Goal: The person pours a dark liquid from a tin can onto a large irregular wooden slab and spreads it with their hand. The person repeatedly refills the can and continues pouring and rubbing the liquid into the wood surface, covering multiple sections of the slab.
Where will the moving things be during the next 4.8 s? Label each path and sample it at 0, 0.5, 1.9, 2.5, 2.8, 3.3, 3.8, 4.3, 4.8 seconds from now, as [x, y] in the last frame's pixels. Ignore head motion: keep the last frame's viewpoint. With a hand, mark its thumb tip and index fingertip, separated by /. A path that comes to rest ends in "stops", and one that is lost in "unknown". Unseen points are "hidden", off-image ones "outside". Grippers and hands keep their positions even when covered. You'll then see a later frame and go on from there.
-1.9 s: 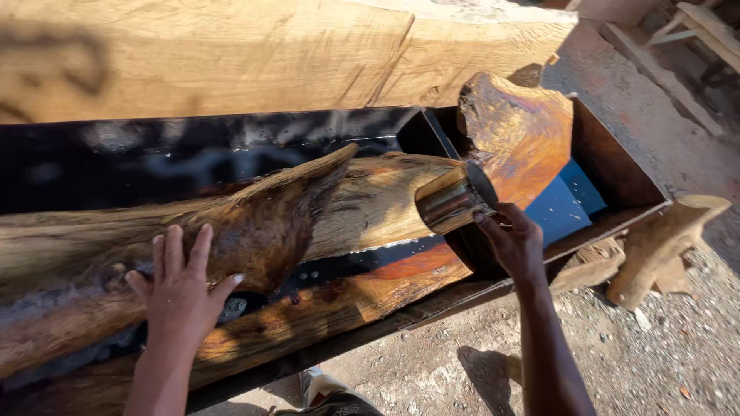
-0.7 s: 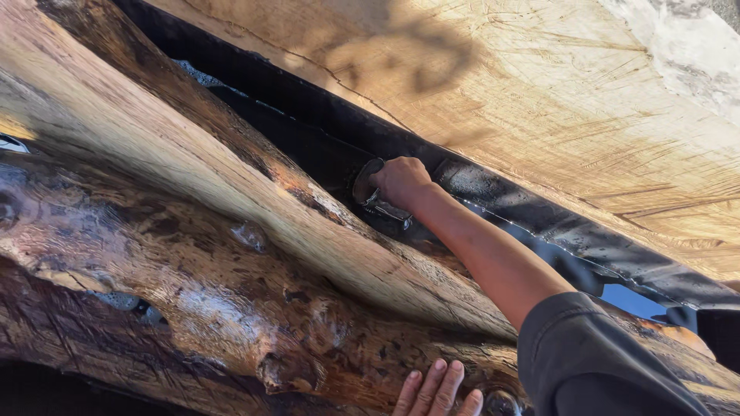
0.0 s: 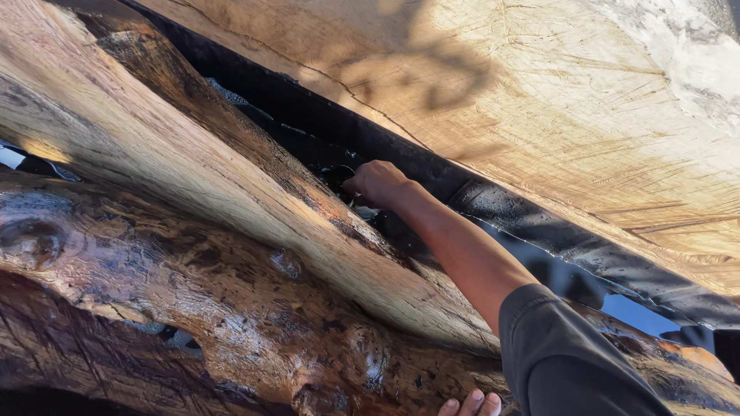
ribbed metal tin can: [350, 188] [493, 192] outside outside outside outside outside outside outside
left hand: outside/[494, 396] outside/[501, 412] outside/[496, 369] outside/[503, 374] outside/[503, 372] outside/[498, 369] stops
right hand: [359, 197]/[349, 192] [515, 214]/[529, 196] outside outside outside outside outside outside outside

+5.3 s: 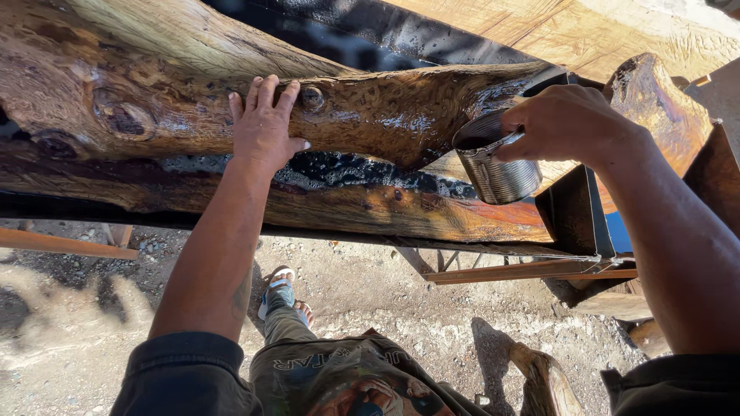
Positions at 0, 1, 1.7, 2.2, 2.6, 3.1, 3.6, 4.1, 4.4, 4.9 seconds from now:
ribbed metal tin can: [497, 159] [415, 92] [316, 5] [233, 28] [211, 31] outside outside outside [333, 4] [279, 21]
right hand: [500, 159]/[510, 134] [383, 88]/[401, 63] outside [231, 17]/[237, 22] [206, 27]/[209, 26] outside outside [281, 2]/outside [338, 25]/[349, 2] [278, 28]/[300, 6]

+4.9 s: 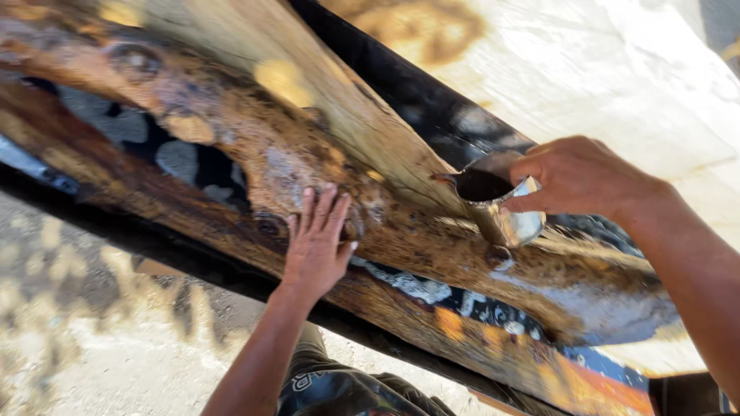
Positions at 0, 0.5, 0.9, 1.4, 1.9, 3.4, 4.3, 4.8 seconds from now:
ribbed metal tin can: [501, 199] [395, 187] [383, 187] [506, 288] [624, 360] [315, 268] [323, 63] [309, 103]
left hand: [353, 244]/[344, 194] [357, 255]/[346, 201] [304, 296]/[297, 253] [296, 315]/[299, 287] [289, 321]/[292, 296] [294, 318]/[310, 286] [307, 59]/[304, 59] [300, 104]/[297, 106]
right hand: [504, 211]/[522, 191] [393, 192]/[407, 166] [380, 188]/[394, 153] [496, 283]/[527, 254] [590, 341]/[629, 336] [321, 318]/[348, 293] [414, 309]/[454, 289] [421, 288]/[462, 273]

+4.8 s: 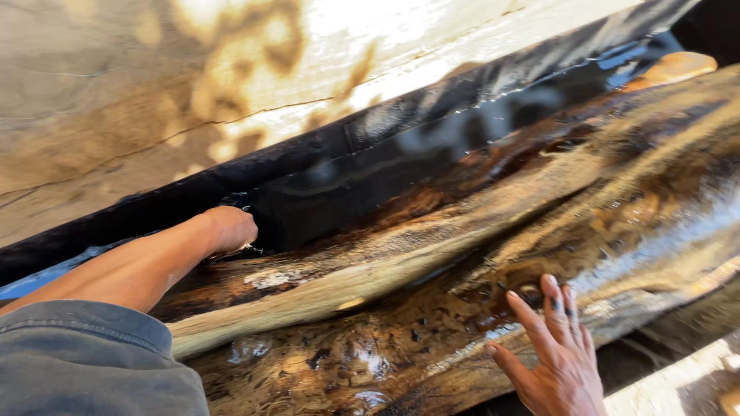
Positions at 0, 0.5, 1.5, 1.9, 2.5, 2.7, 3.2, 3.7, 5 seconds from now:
ribbed metal tin can: [240, 231] [288, 197] [314, 270] [345, 264] [193, 321] [132, 343] [9, 383] [24, 381] outside
left hand: [236, 243]/[236, 245] [271, 220]/[268, 219] [318, 287]/[310, 264] [348, 276]/[356, 256] [188, 337]/[204, 319] [137, 346]/[157, 323] [7, 384]/[45, 351] [19, 375]/[66, 345] outside
right hand: [491, 349]/[515, 295] [489, 334]/[512, 284] [470, 319]/[489, 265] [468, 316]/[485, 263] [480, 296]/[499, 247] [486, 293]/[504, 244] [491, 284]/[512, 235] [490, 286]/[510, 239] [494, 271]/[518, 224]

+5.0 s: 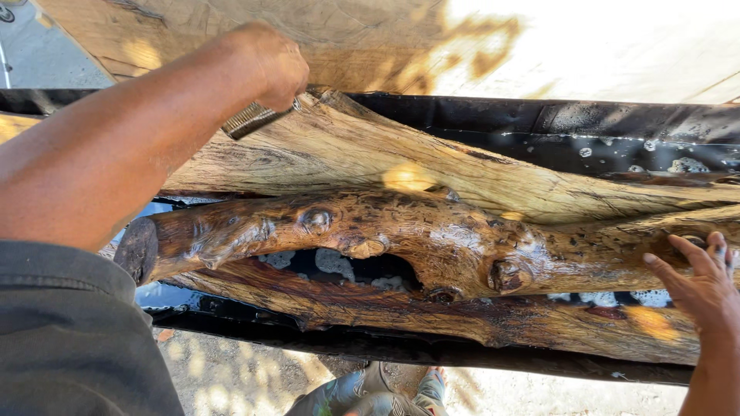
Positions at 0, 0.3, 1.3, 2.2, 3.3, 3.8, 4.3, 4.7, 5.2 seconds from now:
ribbed metal tin can: [259, 110] [250, 100] [342, 119] [418, 165] [638, 165] outside [612, 133] [450, 130] [421, 119]
left hand: [267, 87]/[277, 97] [258, 82]/[267, 88] [361, 113]/[361, 118] [412, 163]/[408, 165] [655, 161]/[652, 171] [721, 156]/[717, 167] [596, 165]/[597, 162] [451, 157]/[447, 134] [209, 334]/[190, 324]
right hand: [641, 255]/[675, 231] [641, 253]/[676, 233] [643, 259]/[674, 239] [623, 283]/[654, 264] [616, 269]/[650, 254] [620, 271]/[651, 255] [547, 212]/[638, 156] [437, 162]/[485, 106] [417, 150]/[440, 72]

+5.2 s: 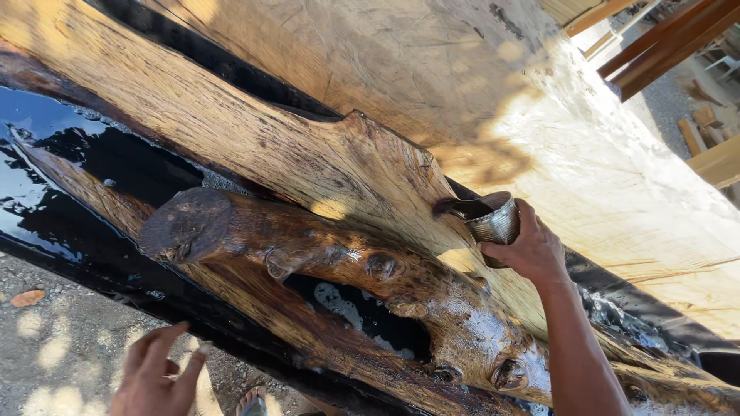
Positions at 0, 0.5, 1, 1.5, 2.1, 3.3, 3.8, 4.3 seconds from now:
ribbed metal tin can: [493, 225] [464, 180] [438, 148] [409, 119] [392, 108] [531, 210] [474, 244] [446, 245]
left hand: [213, 344]/[185, 322] [110, 265]/[50, 286] [118, 254]/[61, 282] [126, 252]/[63, 281] [124, 252]/[61, 280] unknown
right hand: [481, 248]/[520, 199] [449, 202]/[491, 149] [427, 175]/[463, 110] [399, 147]/[429, 80] [388, 142]/[403, 67] [518, 227]/[551, 178] [479, 265]/[473, 224] [451, 255]/[440, 229]

